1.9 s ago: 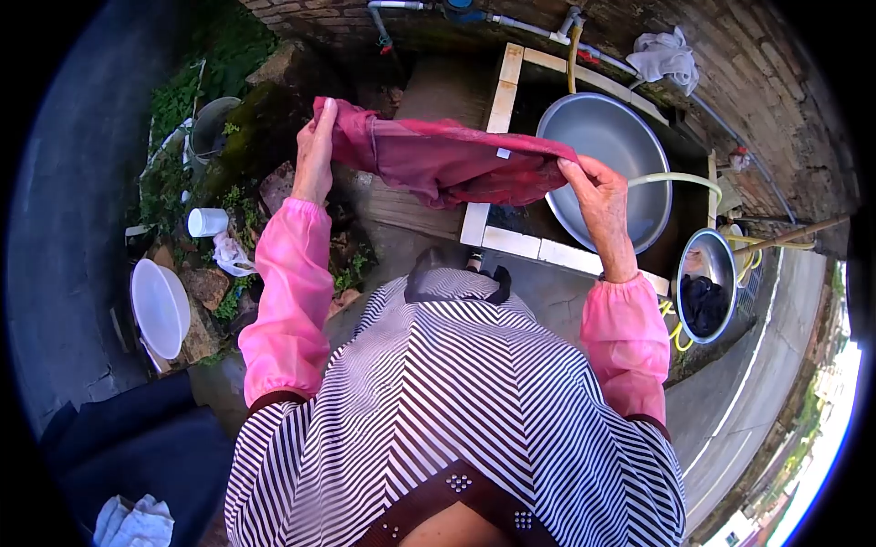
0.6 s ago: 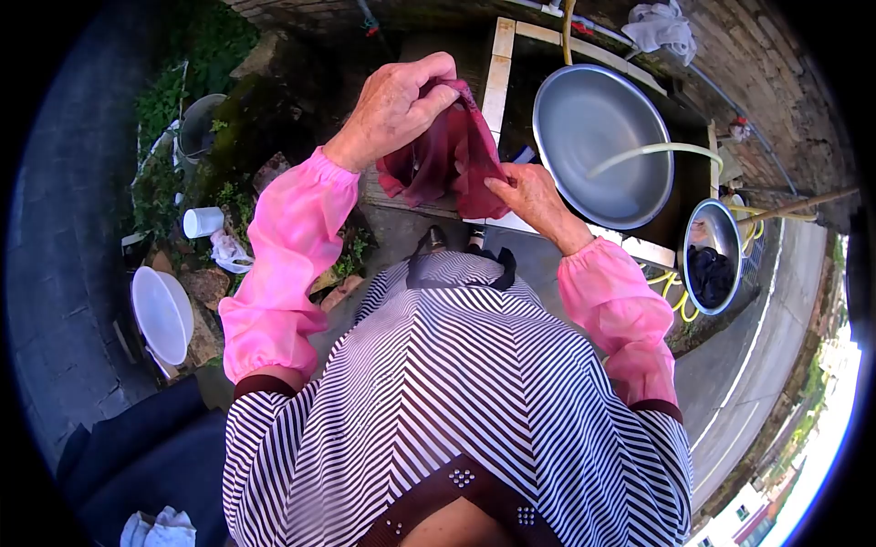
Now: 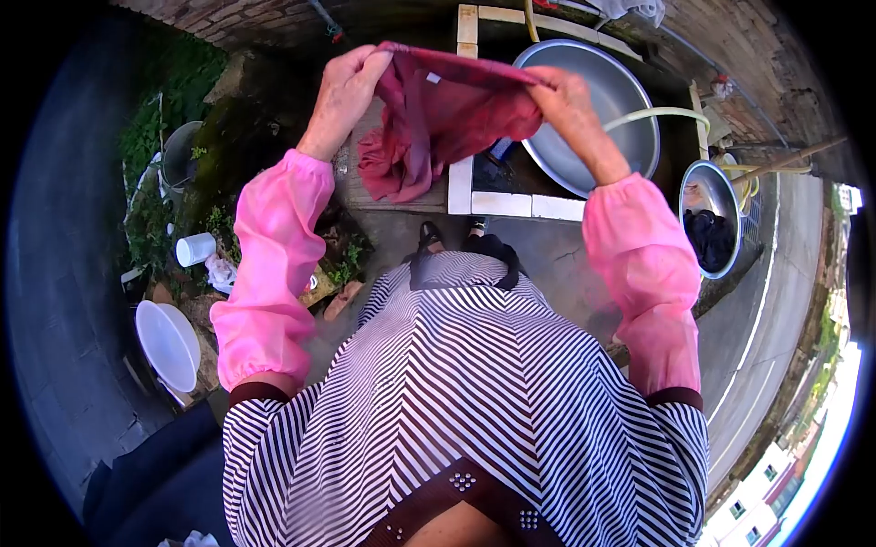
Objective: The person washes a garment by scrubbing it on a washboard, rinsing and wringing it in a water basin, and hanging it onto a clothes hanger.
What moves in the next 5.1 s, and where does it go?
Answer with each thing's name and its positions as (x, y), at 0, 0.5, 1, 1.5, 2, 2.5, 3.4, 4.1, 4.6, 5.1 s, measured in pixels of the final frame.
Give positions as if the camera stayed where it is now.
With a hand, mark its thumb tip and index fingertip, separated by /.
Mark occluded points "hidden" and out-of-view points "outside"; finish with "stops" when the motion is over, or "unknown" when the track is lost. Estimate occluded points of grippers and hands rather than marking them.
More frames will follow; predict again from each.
dark red garment: (438, 116) (515, 112) (553, 113) (550, 120) (635, 57) (545, 121) (550, 121) (537, 130) (536, 127) (547, 119)

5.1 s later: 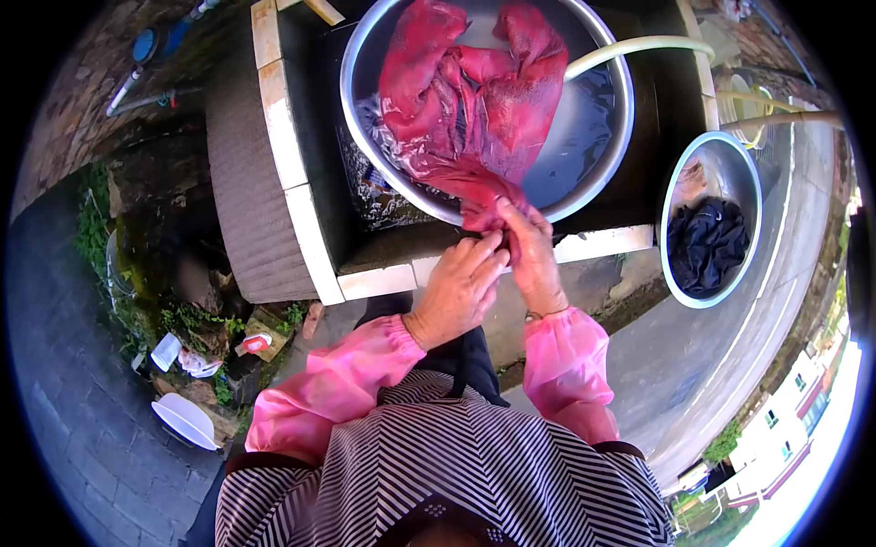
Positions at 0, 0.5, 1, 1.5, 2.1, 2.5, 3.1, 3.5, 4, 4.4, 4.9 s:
dark red garment: (472, 109) (474, 95) (659, 81) (526, 28) (497, 72) (497, 116) (459, 108) (299, 207) (231, 269) (240, 268) (249, 232)
left hand: (490, 276)/(498, 261) (452, 262)/(453, 257) (420, 263)/(417, 261) (411, 267)/(404, 267) (432, 216)/(426, 215) (458, 97)/(511, 113) (428, 176)/(419, 168) (287, 248)/(284, 223) (248, 304)/(240, 286) (247, 300)/(232, 283) (235, 218)/(224, 210)
right hand: (507, 199)/(502, 197) (488, 176)/(490, 174) unknown

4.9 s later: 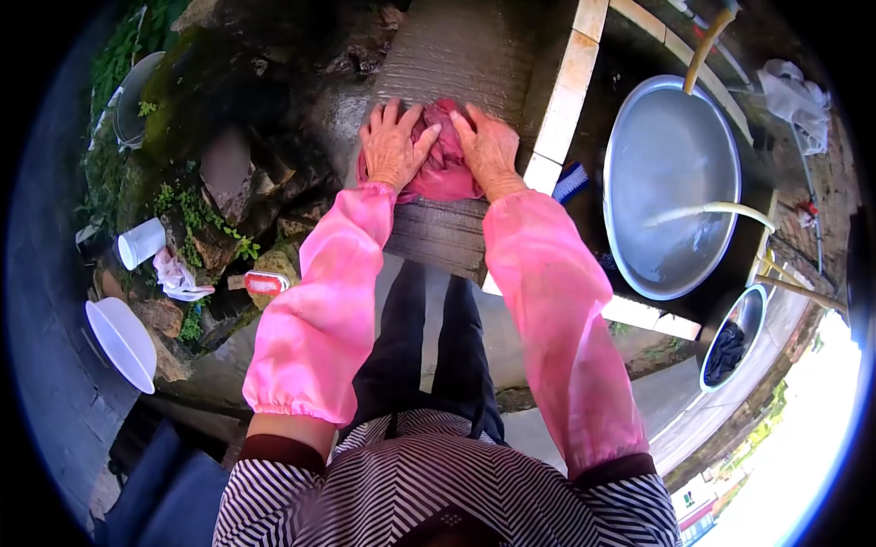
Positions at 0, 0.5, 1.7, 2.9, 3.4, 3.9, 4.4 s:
dark red garment: (438, 157) (420, 150) (428, 163) (426, 210) stops
left hand: (434, 129)/(416, 108) (421, 132)/(415, 124) (431, 131)/(418, 133) (432, 205)/(423, 208) (434, 202)/(423, 201) (430, 195)/(425, 194) (425, 190)/(418, 192)
right hand: (451, 122)/(466, 111) (431, 134)/(440, 121) (433, 154)/(437, 145) (434, 232)/(437, 218) (438, 226)/(444, 208) (441, 218)/(441, 205) (445, 203)/(456, 188)

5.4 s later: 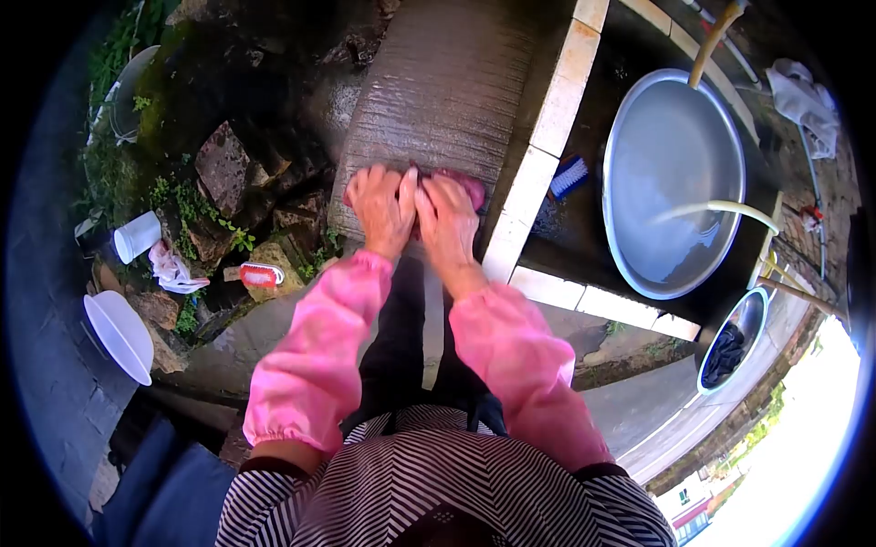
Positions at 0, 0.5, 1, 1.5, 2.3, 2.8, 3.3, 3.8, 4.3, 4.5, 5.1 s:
dark red garment: (422, 189) (424, 195) (416, 169) (416, 160) (414, 196) (425, 191) (420, 199) (431, 195) (431, 194) (429, 190) (421, 165)
left hand: (412, 170)/(402, 177) (416, 158)/(408, 156) (415, 133)/(407, 136) (414, 120)/(404, 126) (421, 196)/(414, 187) (417, 185)/(409, 197) (418, 191)/(411, 190) (417, 181)/(411, 180) (422, 164)/(415, 170) (419, 175)/(411, 178) (423, 142)/(416, 130)
right hand: (418, 190)/(425, 178) (429, 168)/(441, 156) (423, 141)/(429, 129) (421, 116)/(431, 110) (420, 201)/(425, 194) (428, 197)/(441, 179) (426, 201)/(431, 186) (422, 192)/(428, 177) (432, 168)/(455, 148) (413, 170)/(420, 160) (426, 127)/(426, 127)

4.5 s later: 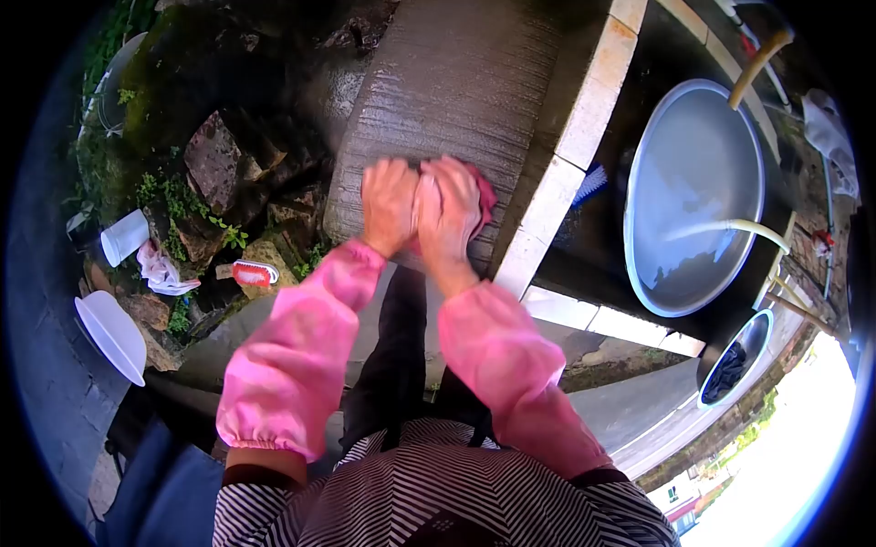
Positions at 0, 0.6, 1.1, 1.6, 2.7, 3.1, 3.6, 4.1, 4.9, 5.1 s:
dark red garment: (438, 200) (430, 170) (438, 185) (433, 190) (421, 187) (416, 193) (412, 199) (408, 198) (391, 155) (393, 130)
left hand: (428, 182)/(418, 184) (433, 143)/(425, 129) (424, 147)/(414, 152) (425, 173)/(414, 173) (415, 165)/(405, 164) (413, 193)/(404, 189) (405, 194)/(392, 177) (405, 178)/(396, 170) (406, 173)/(394, 147) (403, 144)/(393, 136)
right hand: (421, 178)/(429, 165) (437, 127)/(437, 126) (429, 154)/(433, 156) (425, 170)/(429, 168) (415, 155)/(416, 159) (417, 190)/(417, 180) (416, 197)/(414, 186) (416, 179)/(415, 171) (400, 168)/(410, 142) (404, 122)/(402, 110)

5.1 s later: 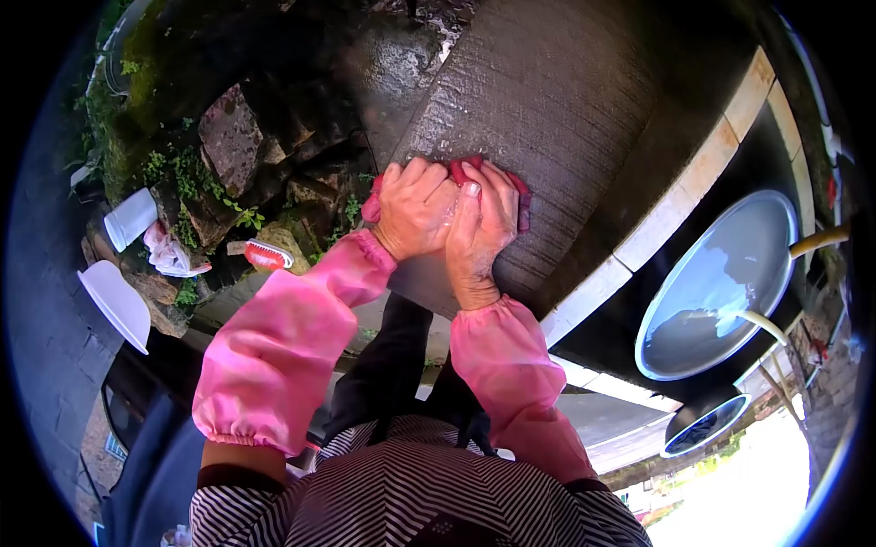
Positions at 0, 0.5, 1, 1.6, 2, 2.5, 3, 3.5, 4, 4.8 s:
dark red garment: (452, 189) (449, 184) (463, 262) (529, 464) (516, 475) outside outside (570, 499) (581, 518) (583, 525)
left hand: (460, 206)/(450, 194) (451, 171)/(439, 174) (381, 246)/(369, 219) (430, 377)/(431, 365) (498, 384)/(530, 367) unknown
right hand: (467, 186)/(467, 167) (463, 142)/(464, 151) (554, 245)/(534, 234) (594, 483)/(579, 476) (567, 508)/(563, 499) (608, 482)/(608, 474) (605, 470)/(597, 455) (628, 473)/(605, 443) (640, 529)/(653, 509) (625, 539)/(631, 525)

